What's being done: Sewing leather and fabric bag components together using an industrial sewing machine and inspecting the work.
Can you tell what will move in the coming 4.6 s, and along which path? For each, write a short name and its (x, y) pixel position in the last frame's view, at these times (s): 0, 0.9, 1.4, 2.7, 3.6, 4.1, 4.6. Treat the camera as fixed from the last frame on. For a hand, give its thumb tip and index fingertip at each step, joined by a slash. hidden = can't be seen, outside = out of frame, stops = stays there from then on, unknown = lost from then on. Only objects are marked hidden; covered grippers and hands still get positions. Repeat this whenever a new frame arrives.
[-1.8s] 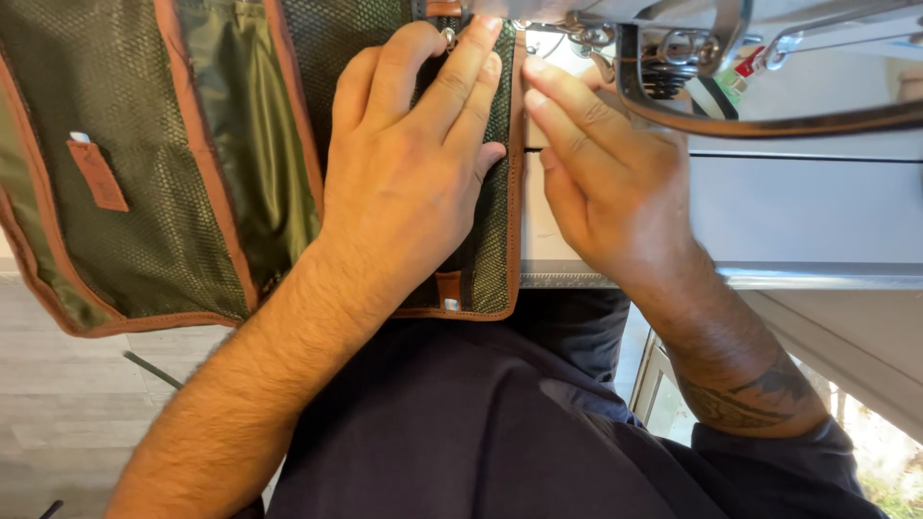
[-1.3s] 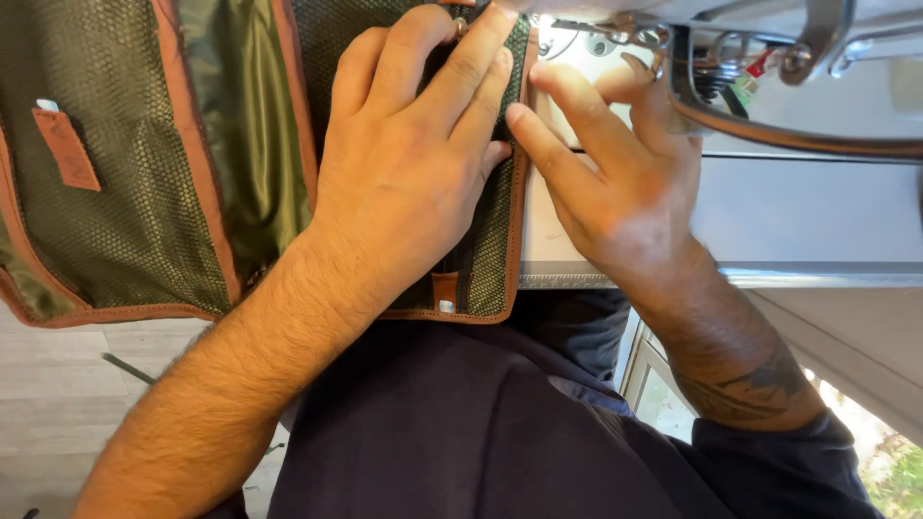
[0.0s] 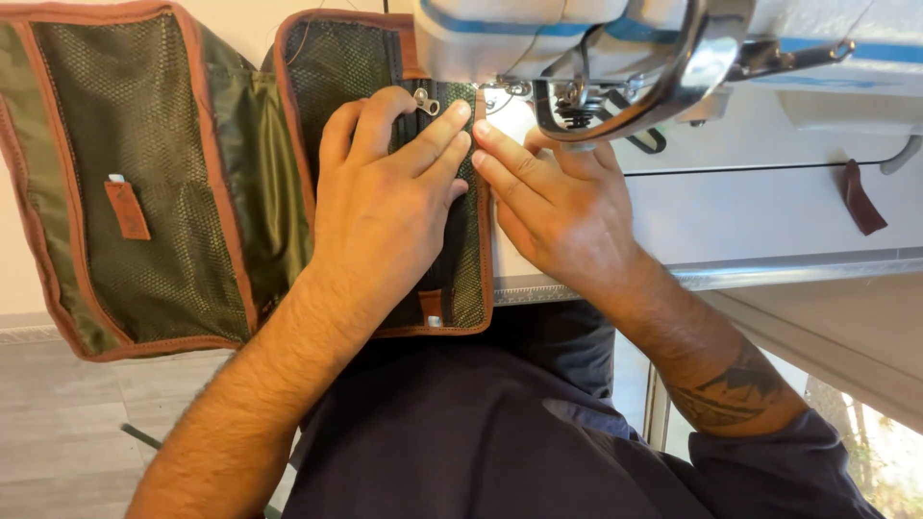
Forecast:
green and brown leather toiletry bag: (260, 180) (263, 172) (258, 168) (246, 149) stops
left hand: (460, 166)/(461, 133) (457, 174)/(457, 111) (459, 169)/(454, 111) (501, 285)/(468, 195) (495, 266)/(483, 204) (498, 262)/(480, 195) (503, 253)/(482, 184)

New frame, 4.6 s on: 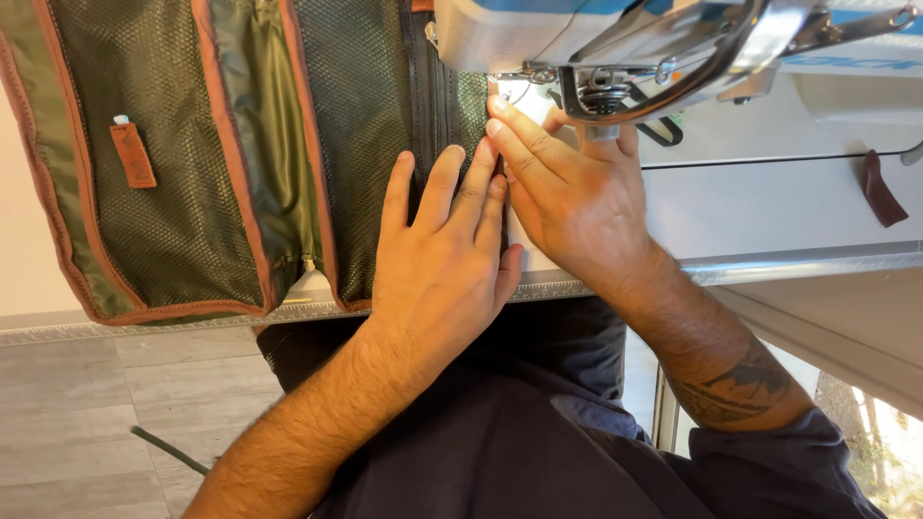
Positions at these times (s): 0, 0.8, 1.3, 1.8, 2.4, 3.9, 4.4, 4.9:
green and brown leather toiletry bag: (267, 137) (266, 125) (272, 123) (272, 119) (271, 113) (269, 89) (271, 74) (265, 71)
left hand: (520, 243)/(500, 173) (522, 223)/(501, 157) (500, 252)/(510, 212) (500, 246)/(512, 204) (505, 232)/(514, 191) (508, 200)/(515, 161) (514, 187)/(515, 150) (504, 188)/(506, 153)
right hand: (510, 151)/(491, 123) (526, 140)/(493, 103) (545, 160)/(501, 144) (538, 157)/(501, 132) (529, 149)/(498, 117) (564, 142)/(578, 153) (566, 144)/(579, 151) (552, 142)/(571, 141)

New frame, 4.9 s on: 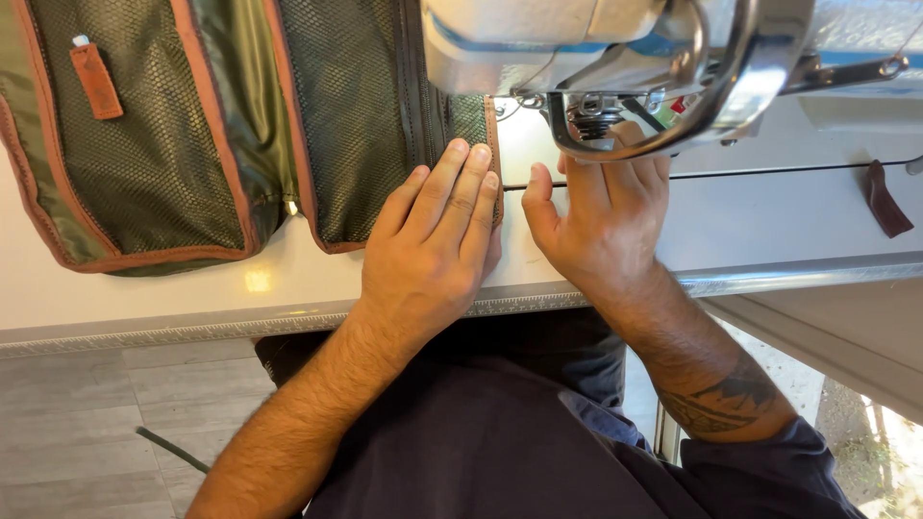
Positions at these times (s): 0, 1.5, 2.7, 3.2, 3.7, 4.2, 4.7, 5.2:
green and brown leather toiletry bag: (248, 98) (256, 111) (215, 102) (199, 114) (69, 239) outside (46, 279) (42, 257)
black thread snips: (645, 117) (645, 117) (645, 117) (645, 117) (645, 117) (645, 117) (606, 148) (373, 221)
left hand: (493, 211)/(496, 174) (489, 219)/(492, 181) (487, 242)/(482, 199) (489, 240)/(475, 199) (367, 339)/(341, 305) (281, 380)/(248, 343) (320, 230)/(318, 238) (299, 183)/(295, 197)

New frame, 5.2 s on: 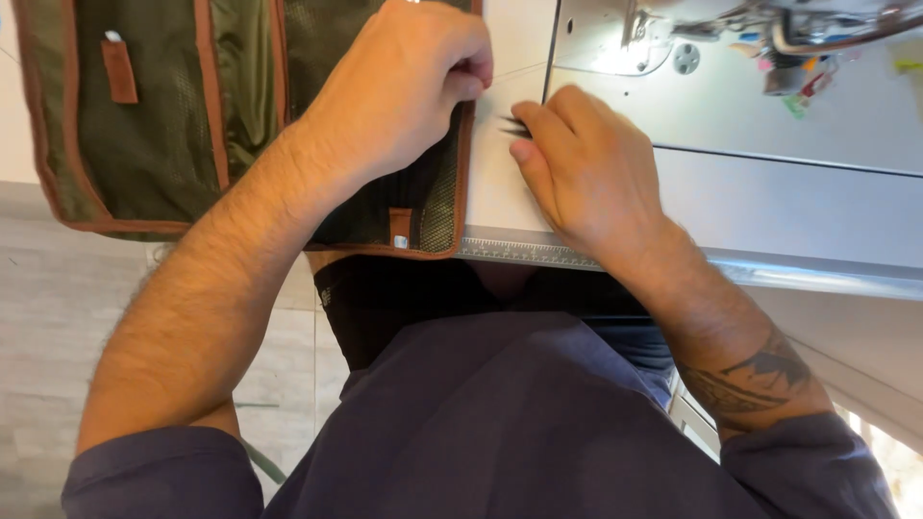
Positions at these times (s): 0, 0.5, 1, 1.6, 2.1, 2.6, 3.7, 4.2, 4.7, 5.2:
green and brown leather toiletry bag: (245, 94) (247, 110) (246, 106) (234, 92) (246, 80) (296, 122) (308, 147) (332, 191) (340, 193) (340, 199)
black thread snips: (525, 128) (494, 111) (522, 123) (520, 129) (543, 125) (601, 165) (388, 52) (455, 84) (470, 247) (432, 185)
left hand: (470, 77)/(467, 88) (468, 71)/(472, 76) (471, 69)/(476, 76) (478, 57)/(487, 66) (466, 58)/(492, 47) outside outside (342, 67)/(373, 30) (365, 187)/(376, 192) (329, 184)/(351, 189)
right hand: (515, 142)/(522, 112) (483, 121)/(503, 105) (507, 123)/(526, 122) (505, 127)/(520, 124) (526, 128)/(537, 117) (583, 167)/(583, 146) (384, 60)/(404, 47) (433, 97)/(442, 91) (445, 236)/(463, 233) (420, 209)/(441, 193)

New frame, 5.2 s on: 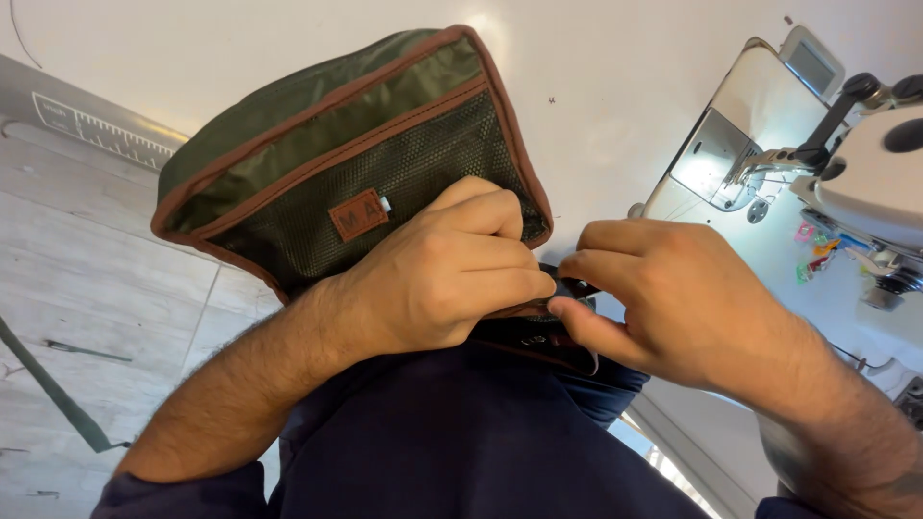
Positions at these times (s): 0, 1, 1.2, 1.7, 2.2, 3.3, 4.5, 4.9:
green and brown leather toiletry bag: (397, 216) (420, 236) (420, 236) (420, 236) (420, 236) (424, 241) (423, 218) (487, 94)
black thread snips: (577, 285) (703, 383) (689, 424) (726, 401) (698, 337) (581, 255) (649, 390) (697, 317)
right hand: (559, 307)/(571, 288) (705, 386)/(680, 361) (694, 431)/(666, 393) (714, 405)/(701, 373) (683, 339)/(671, 313) (571, 260)/(560, 248) (622, 363)/(630, 367) (678, 296)/(665, 310)

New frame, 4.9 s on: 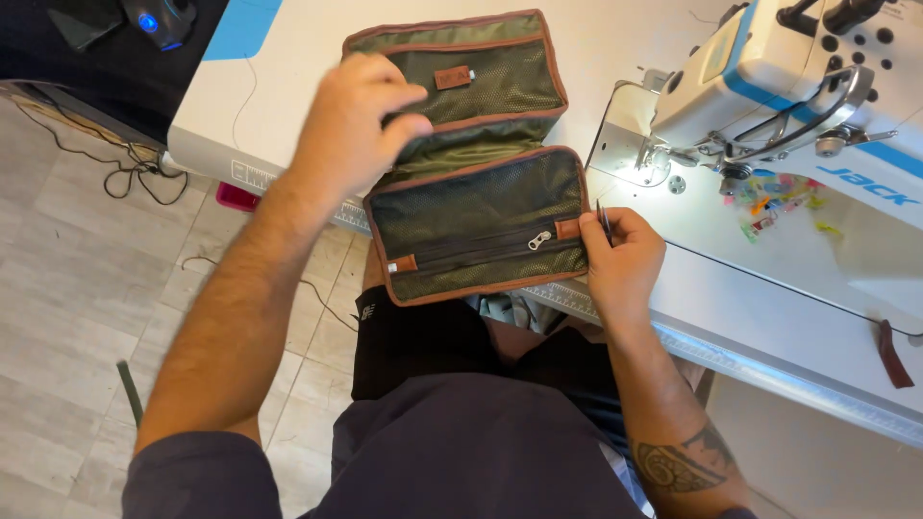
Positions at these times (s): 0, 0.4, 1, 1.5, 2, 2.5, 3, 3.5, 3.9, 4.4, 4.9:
green and brown leather toiletry bag: (469, 148) (462, 154) (493, 146) (461, 151) (467, 144) outside (432, 325) (450, 307) (442, 312) (454, 309) (449, 321)
black thread snips: (604, 226) (599, 226) (598, 230) (601, 223) (634, 222) (685, 267) (665, 320) (582, 295) (572, 290) (573, 251) (545, 242)
left hand: (424, 118)/(420, 90) (324, 54)/(336, 50) (509, 84)/(507, 95) (432, 294)/(431, 275) (436, 214)/(431, 216) outside (429, 261)/(442, 247) (472, 236)/(485, 224) (486, 207)/(475, 217) (461, 201)/(462, 210) (495, 221)/(483, 241)
right hand: (586, 214)/(580, 225) (584, 215)/(582, 219) (585, 211)/(584, 216) (580, 212)/(580, 216) (630, 223)/(619, 219) (674, 267)/(660, 249) (632, 320)/(634, 272) (555, 286)/(563, 270) (547, 279)/(552, 265) (537, 260)/(551, 240) (533, 246)/(539, 231)

